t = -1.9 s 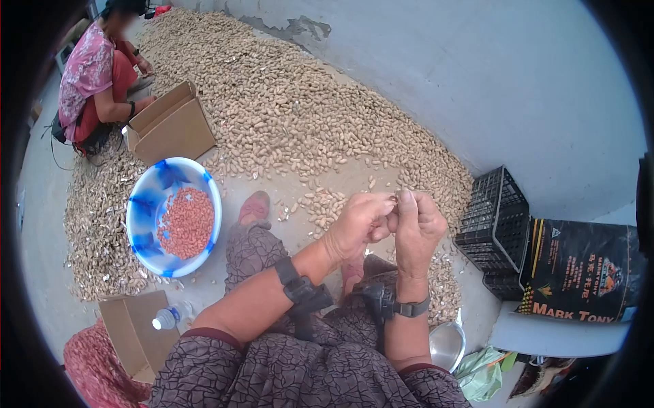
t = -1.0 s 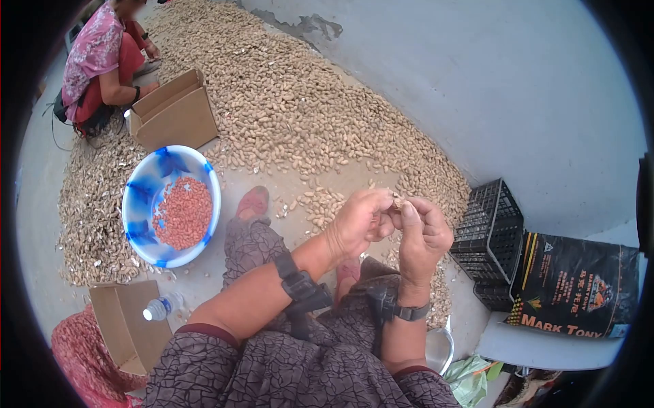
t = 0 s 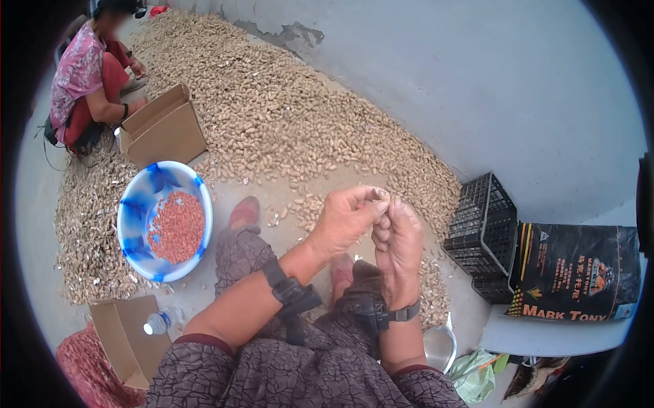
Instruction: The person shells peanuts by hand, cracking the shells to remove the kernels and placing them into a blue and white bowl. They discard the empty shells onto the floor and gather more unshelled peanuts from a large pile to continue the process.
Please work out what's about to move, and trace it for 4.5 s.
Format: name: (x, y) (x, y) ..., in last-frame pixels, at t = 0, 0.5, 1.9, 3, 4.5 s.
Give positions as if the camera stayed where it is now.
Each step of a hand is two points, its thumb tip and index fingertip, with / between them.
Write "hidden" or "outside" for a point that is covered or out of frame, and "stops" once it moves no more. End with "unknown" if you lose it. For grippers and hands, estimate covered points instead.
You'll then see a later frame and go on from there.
peanut pod: (388, 200) (375, 208) (370, 218) (418, 222) hidden
left hand: (385, 203)/(393, 199) (373, 204)/(376, 212) (366, 214)/(368, 222) (358, 209)/(368, 219) (363, 200)/(374, 210)
right hand: (399, 200)/(386, 204) (385, 214)/(382, 212) (379, 217)/(378, 222) (418, 224)/(417, 225) (380, 213)/(375, 217)

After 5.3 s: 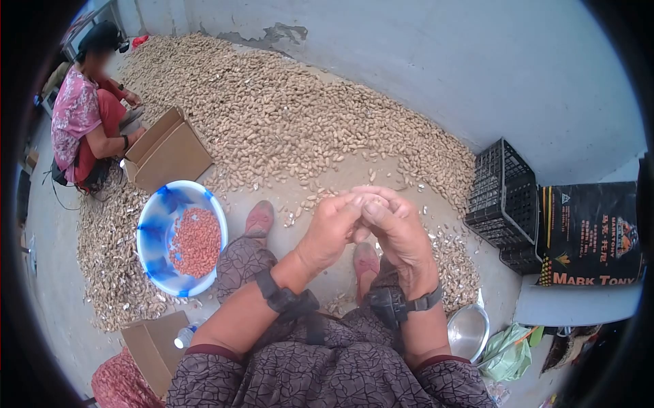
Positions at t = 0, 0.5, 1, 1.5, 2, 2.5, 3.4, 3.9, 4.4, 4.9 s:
peanut pod: (363, 205) hidden hidden hidden (371, 195) (360, 190) (350, 198) (352, 194) (354, 205) (363, 201)
left hand: (366, 200)/(382, 206) (351, 195)/(374, 197) (360, 206)/(375, 205) (361, 206)/(375, 207) (366, 193)/(385, 191) (357, 190)/(369, 182) (342, 179)/(354, 195) (342, 179)/(356, 200) (349, 185)/(361, 206) (350, 190)/(360, 208)
right hand: (367, 204)/(353, 192) (363, 197)/(346, 183) (357, 206)/(340, 195) (358, 204)/(340, 193) (366, 193)/(347, 186) (368, 187)/(364, 196) (359, 195)/(358, 195) (356, 210)/(362, 198) (354, 212)/(352, 196) (362, 210)/(363, 194)

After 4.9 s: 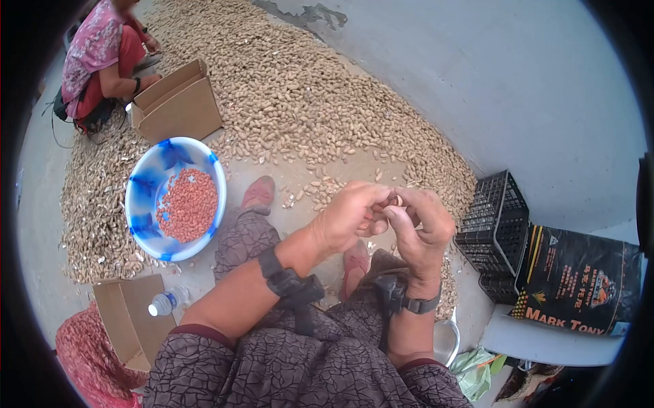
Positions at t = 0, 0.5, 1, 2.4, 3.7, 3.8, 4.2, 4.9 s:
left hand: (386, 187)/(393, 206) (399, 210)/(402, 226) (395, 212)/(397, 226) (356, 159)/(375, 169) (363, 173)/(371, 196) (367, 176)/(373, 198) (369, 178)/(376, 201) (379, 179)/(379, 197)
right hand: (393, 208)/(399, 193) (400, 217)/(404, 207) (394, 219)/(401, 208) (406, 257)/(409, 257) (360, 234)/(360, 232) (359, 234)/(360, 232) (367, 234)/(368, 236) (366, 240)/(370, 238)

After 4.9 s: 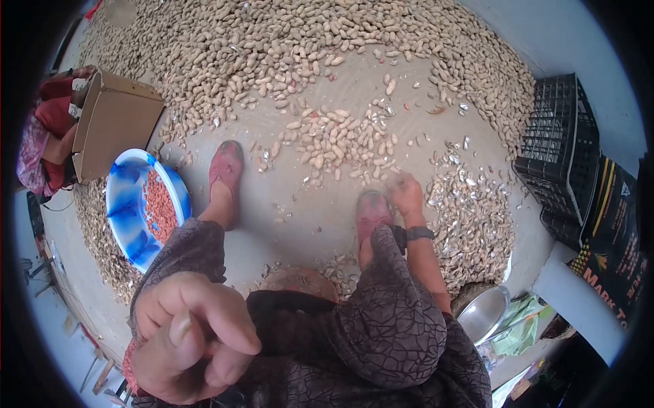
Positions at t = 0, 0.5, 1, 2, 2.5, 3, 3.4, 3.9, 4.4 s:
handful of red peanut kernels: hidden hidden hidden hidden hidden hidden (135, 364) (85, 220) hidden
left hand: (185, 328)/(231, 343) (200, 328)/(242, 344) (192, 341)/(235, 350) (211, 353)/(240, 356) (191, 356)/(220, 361) (184, 349)/(209, 356) (96, 301)/(152, 336) (71, 201)/(80, 197) (48, 229)/(62, 210)
right hand: (388, 183)/(395, 179) (384, 184)/(389, 184) (390, 196)/(386, 194) (400, 198)/(398, 199) (413, 189)/(409, 194) (395, 195)/(398, 191) (404, 197)/(409, 192) (467, 206)/(470, 200) outside

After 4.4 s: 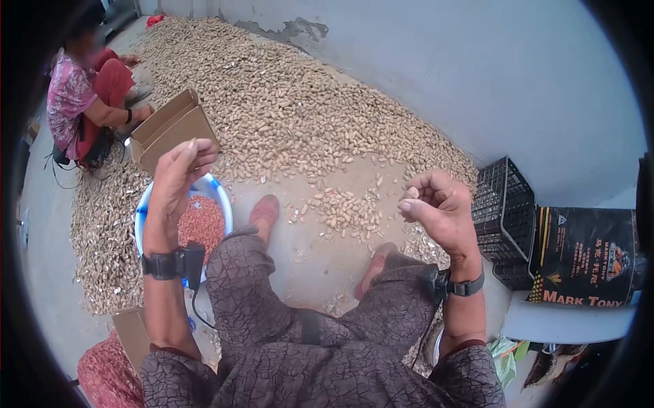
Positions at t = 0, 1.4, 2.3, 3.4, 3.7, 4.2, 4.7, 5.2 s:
peanut pod: (412, 193) (411, 228) (407, 228) (402, 221) (397, 218) (398, 226) (398, 232) (403, 219)
left hand: (196, 146)/(211, 148) (403, 227)/(419, 224) (394, 252)/(415, 226) (401, 234)/(405, 209) (400, 230)/(405, 206) (391, 229)/(406, 207) (389, 234)/(400, 220) (392, 225)/(400, 206)
right hand: (406, 203)/(412, 196) (398, 242)/(395, 210) (392, 238)/(389, 215) (413, 222)/(408, 215) (408, 225)/(403, 219) (409, 224)/(403, 223) (412, 226)/(408, 228) (417, 213)/(413, 211)

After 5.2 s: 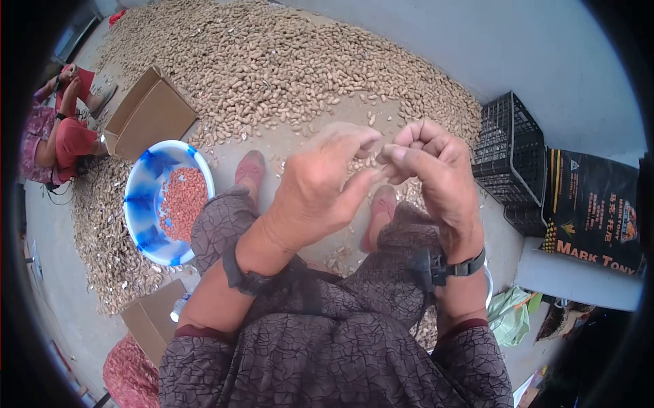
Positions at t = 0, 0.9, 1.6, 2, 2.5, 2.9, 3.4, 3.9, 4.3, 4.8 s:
peanut pod: (383, 157) hidden hidden hidden hidden (404, 178) (404, 156) (397, 156) (390, 152) (386, 153)
left hand: (368, 167)/(374, 140) (361, 202)/(375, 175) (363, 220)/(379, 196) (358, 226)/(371, 206) (364, 218)/(374, 200) (365, 204)/(373, 187) (391, 169)/(391, 157) (391, 160)/(396, 154) (385, 157)/(391, 147) (380, 147)/(383, 166)
right hand: (401, 147)/(397, 145) (388, 198)/(387, 198) (397, 204)/(394, 208) (396, 204)/(393, 208) (382, 202)/(385, 205) (397, 181)/(398, 179) (413, 162)/(405, 146) (413, 164)/(406, 142) (406, 160)/(407, 150) (386, 164)/(396, 152)

